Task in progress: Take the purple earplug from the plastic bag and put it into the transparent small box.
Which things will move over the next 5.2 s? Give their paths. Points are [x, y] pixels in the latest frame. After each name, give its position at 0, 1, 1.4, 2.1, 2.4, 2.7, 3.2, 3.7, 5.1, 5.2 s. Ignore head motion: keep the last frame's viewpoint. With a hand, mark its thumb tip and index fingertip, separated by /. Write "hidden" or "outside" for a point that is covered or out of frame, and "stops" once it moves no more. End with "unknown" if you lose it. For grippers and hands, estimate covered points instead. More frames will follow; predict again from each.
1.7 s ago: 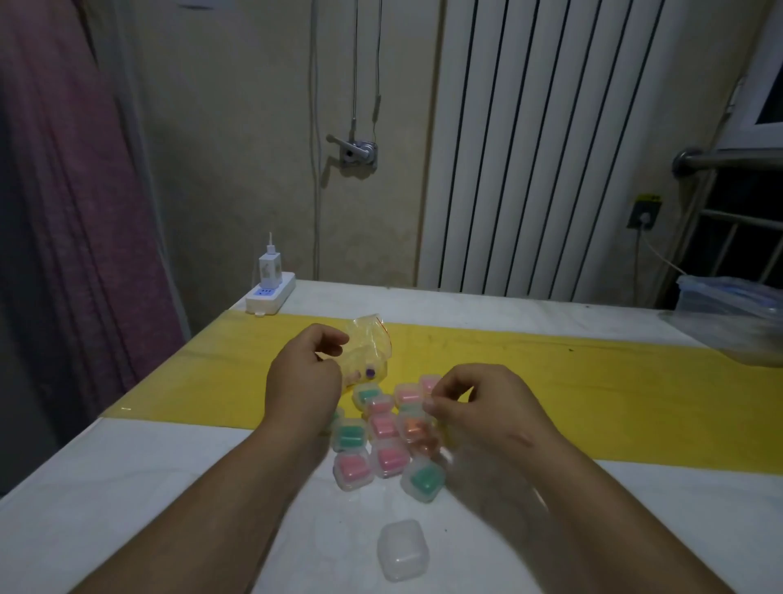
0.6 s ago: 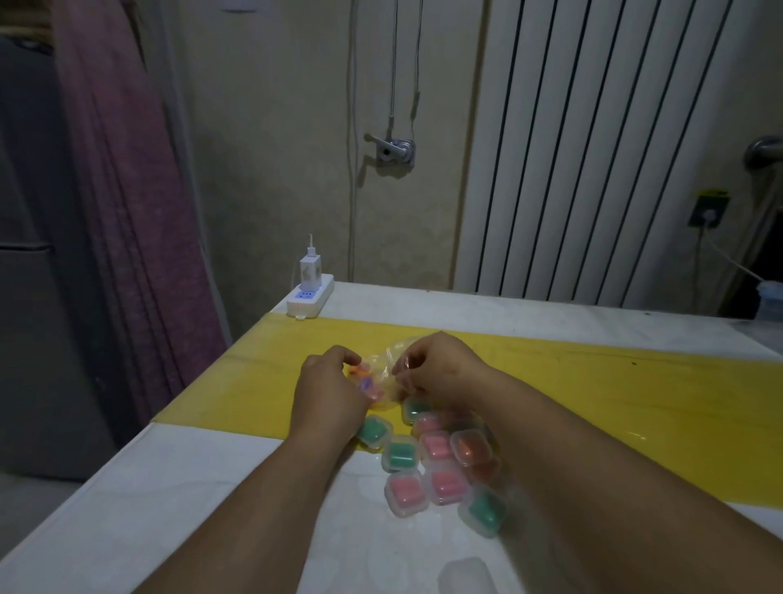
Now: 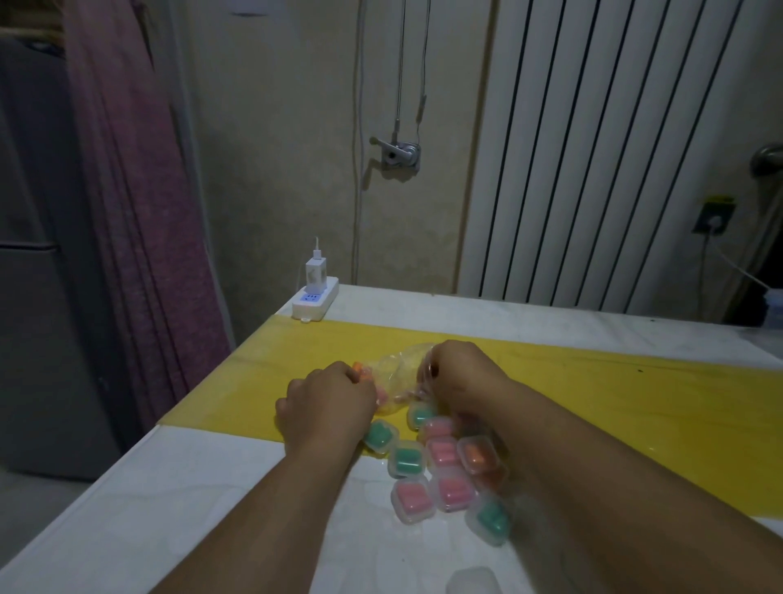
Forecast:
clear plastic bag: [398, 377] [388, 377] [391, 375] [389, 375] [391, 379] [390, 379] [389, 379] [387, 377] [471, 389] [471, 389]
purple earplug: hidden [375, 371] [379, 377] [379, 378] [379, 381] [381, 379] [379, 379] hidden [476, 394] [469, 394]
left hand: [358, 367]/[352, 374] [369, 369]/[375, 366] [377, 375]/[374, 370] [376, 375]/[374, 369] [372, 376]/[376, 373] [371, 374]/[376, 371] [371, 373]/[379, 373] [367, 373]/[378, 370] [471, 402]/[474, 395] [458, 400]/[466, 395]
right hand: [428, 387]/[421, 387] [413, 380]/[396, 376] [413, 378]/[395, 379] [393, 359]/[390, 378] [406, 380]/[383, 376] [390, 379]/[389, 386] [394, 386]/[389, 388] [394, 380]/[391, 386] [492, 408]/[496, 400] [497, 409]/[496, 407]

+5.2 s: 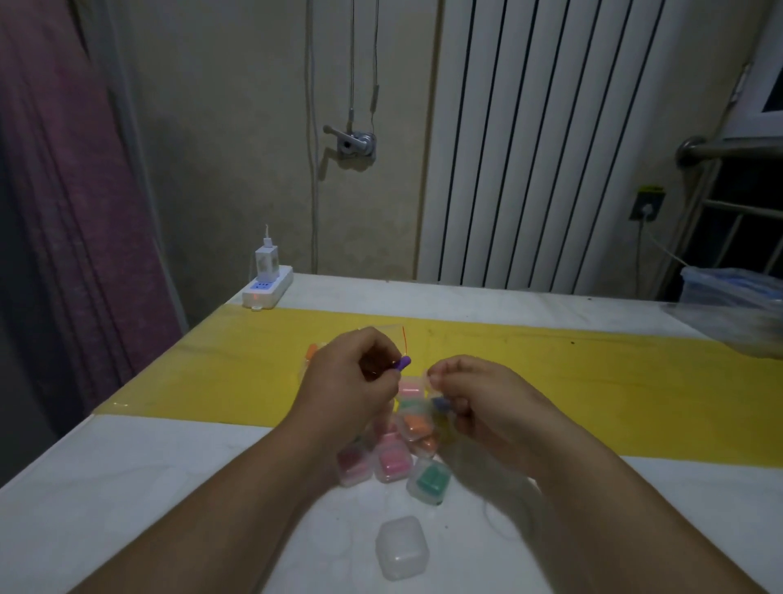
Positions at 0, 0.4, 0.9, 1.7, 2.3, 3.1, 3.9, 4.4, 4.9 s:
purple earplug: hidden [445, 385] [421, 383] [425, 381] [460, 371] [460, 367] [425, 392] stops
purple earplug: [403, 364] [399, 364] [403, 358] [425, 370] [461, 360] [461, 356] [424, 383] [420, 390] [421, 390]
small transparent box: hidden [474, 462] [474, 462] [474, 462] [475, 468] [423, 381] [399, 359] [402, 367] [403, 372]
left hand: [396, 372]/[400, 365] [393, 374]/[395, 367] [390, 359]/[396, 356] [405, 366]/[412, 366] [482, 459]/[482, 445] [435, 373]/[446, 352] [401, 370]/[400, 350] [412, 381]/[403, 361] [411, 379]/[421, 342]
right hand: [431, 378]/[430, 376] [439, 403]/[430, 374] [435, 382]/[425, 365] [436, 378]/[434, 377] [468, 366]/[468, 366] [475, 364]/[466, 354] [423, 380]/[417, 382] [414, 374]/[409, 388] [414, 374]/[412, 392]

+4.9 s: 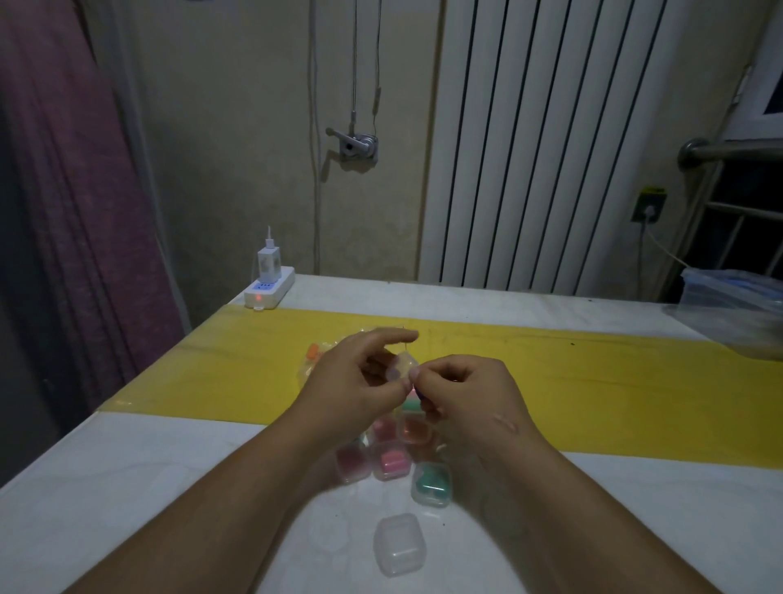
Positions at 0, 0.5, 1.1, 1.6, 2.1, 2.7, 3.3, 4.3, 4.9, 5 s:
purple earplug: [423, 396] [427, 396] hidden hidden [408, 376] [412, 375] [414, 366] [453, 456] stops
purple earplug: [419, 388] [421, 388] [428, 378] [434, 371] [407, 362] [410, 364] [414, 357] [455, 448] stops
small transparent box: [401, 371] [401, 363] [399, 363] [403, 371] [393, 369] [397, 364] [413, 359] [452, 449] stops
left hand: [409, 378]/[419, 341] [406, 375]/[398, 355] [381, 334]/[381, 336] [396, 383]/[410, 347] [412, 386]/[411, 349] [407, 381]/[404, 334] [403, 362]/[407, 331] [345, 357]/[368, 340] [283, 366]/[306, 332] [299, 349]/[298, 339]
right hand: [412, 373]/[410, 391] [414, 369]/[411, 388] [412, 383]/[410, 394] [433, 371]/[424, 365] [412, 365]/[410, 365] [418, 357]/[420, 351] [440, 339]/[418, 347] [448, 437]/[450, 428] [416, 366]/[404, 365] [404, 361]/[392, 360]

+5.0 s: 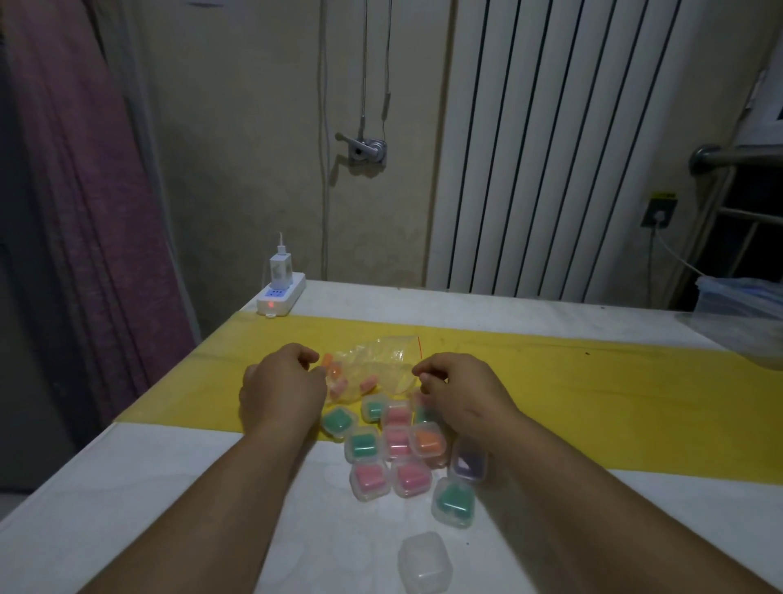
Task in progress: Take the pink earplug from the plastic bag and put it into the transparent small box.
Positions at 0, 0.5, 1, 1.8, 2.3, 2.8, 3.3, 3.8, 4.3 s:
clear plastic bag: [372, 367] [347, 360] [347, 360] [345, 363] [338, 361] [342, 362] [343, 361] [346, 364] [358, 366]
pink earplug: [339, 386] [342, 382] [346, 377] [345, 380] [343, 374] [338, 373] [355, 371] [377, 367] [399, 362]
left hand: [315, 359]/[313, 349] [333, 356]/[336, 364] [332, 365]/[334, 353] [330, 378]/[333, 357] [337, 371]/[335, 348] [336, 372]/[331, 344] [345, 362]/[339, 345] [345, 366]/[344, 350] [322, 366]/[329, 353]
right hand: [422, 373]/[409, 371] [368, 385]/[360, 384] [386, 379]/[370, 391] [364, 388]/[362, 392] [357, 365]/[355, 375] [372, 377]/[366, 381] [372, 377]/[365, 380] [365, 377]/[358, 374] [402, 355]/[405, 364]

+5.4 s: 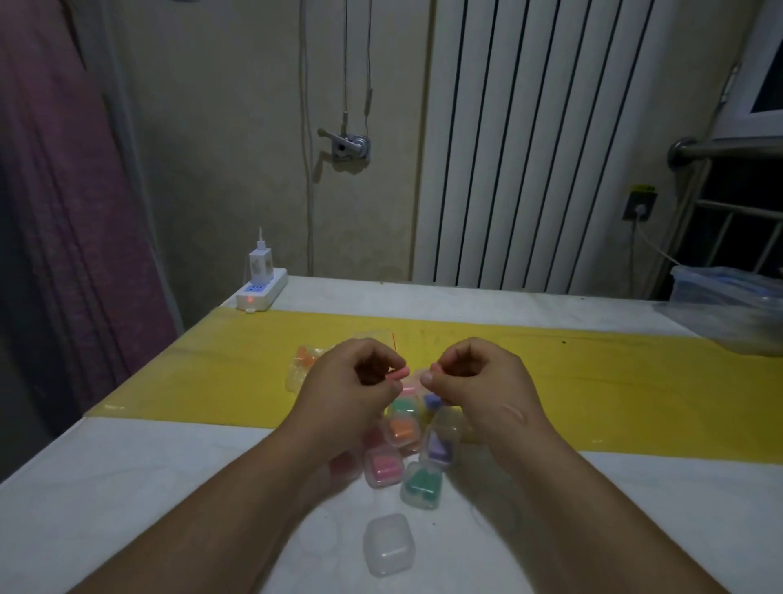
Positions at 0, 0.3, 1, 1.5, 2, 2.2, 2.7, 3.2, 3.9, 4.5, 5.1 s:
pink earplug: [434, 369] [419, 369] [419, 370] [423, 367] [423, 370] [424, 377] hidden hidden [408, 393] [414, 388] [415, 391]
pink earplug: [398, 374] [403, 381] [415, 380] [420, 378] [423, 381] [422, 386] hidden hidden [412, 401] stops
small transparent box: [389, 544] [389, 544] [389, 544] [394, 534] [399, 410] [396, 397] [391, 384] [390, 373] [395, 368] [395, 359] [390, 359]
left hand: [399, 381]/[405, 366] [393, 381]/[402, 355] [404, 418]/[385, 409] [406, 558]/[413, 506] [396, 428]/[399, 407] [385, 414]/[391, 382] [390, 408]/[400, 351] [387, 375]/[392, 353] [406, 377]/[382, 366] [399, 375]/[382, 357] [366, 339]/[375, 327]
right hand: [419, 377]/[437, 368] [414, 365]/[421, 362] [415, 374]/[427, 375] [418, 367]/[429, 368] [424, 373]/[426, 373] [427, 375]/[425, 371] [400, 379]/[401, 405] [392, 379]/[397, 374] [401, 371]/[396, 382] [410, 362]/[405, 384] [407, 373]/[405, 386]

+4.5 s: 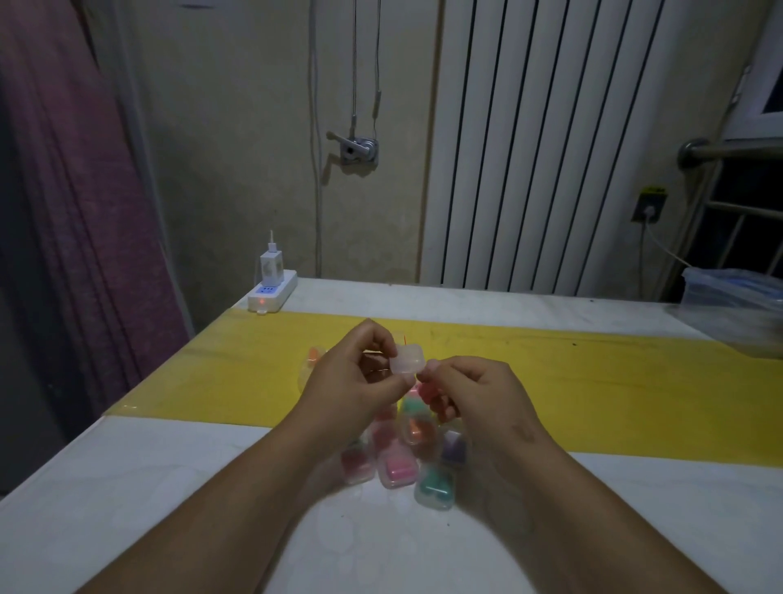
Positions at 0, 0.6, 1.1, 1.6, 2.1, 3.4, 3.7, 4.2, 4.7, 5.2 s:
clear plastic bag: [317, 361] [317, 361] [317, 361] [317, 361] [317, 361] [317, 361] [317, 361] [317, 361] [317, 361] [335, 357]
pink earplug: [427, 389] [428, 392] [443, 367] [416, 364] [410, 366] [418, 363] [415, 365] [438, 383] [415, 389] hidden
pink earplug: [431, 397] [431, 400] [441, 376] [415, 378] [412, 377] [418, 372] [415, 375] [438, 393] [417, 399] hidden
small transparent box: [407, 360] [402, 361] [405, 370] [397, 370] [398, 371] [418, 368] [415, 370] [438, 388] [415, 394] hidden
left hand: [412, 376]/[396, 358] [380, 340]/[389, 328] [406, 387]/[408, 357] [417, 387]/[408, 357] [415, 389]/[405, 359] [408, 366]/[416, 338] [405, 358]/[408, 336] [358, 349]/[369, 330] [296, 365]/[320, 329] [305, 357]/[301, 365]
right hand: [423, 363]/[418, 385] [420, 374]/[418, 388] [441, 366]/[434, 362] [420, 364]/[423, 362] [420, 363]/[413, 361] [432, 357]/[423, 357] [418, 357]/[419, 361] [435, 372]/[448, 374] [426, 363]/[413, 362] [396, 360]/[369, 367]

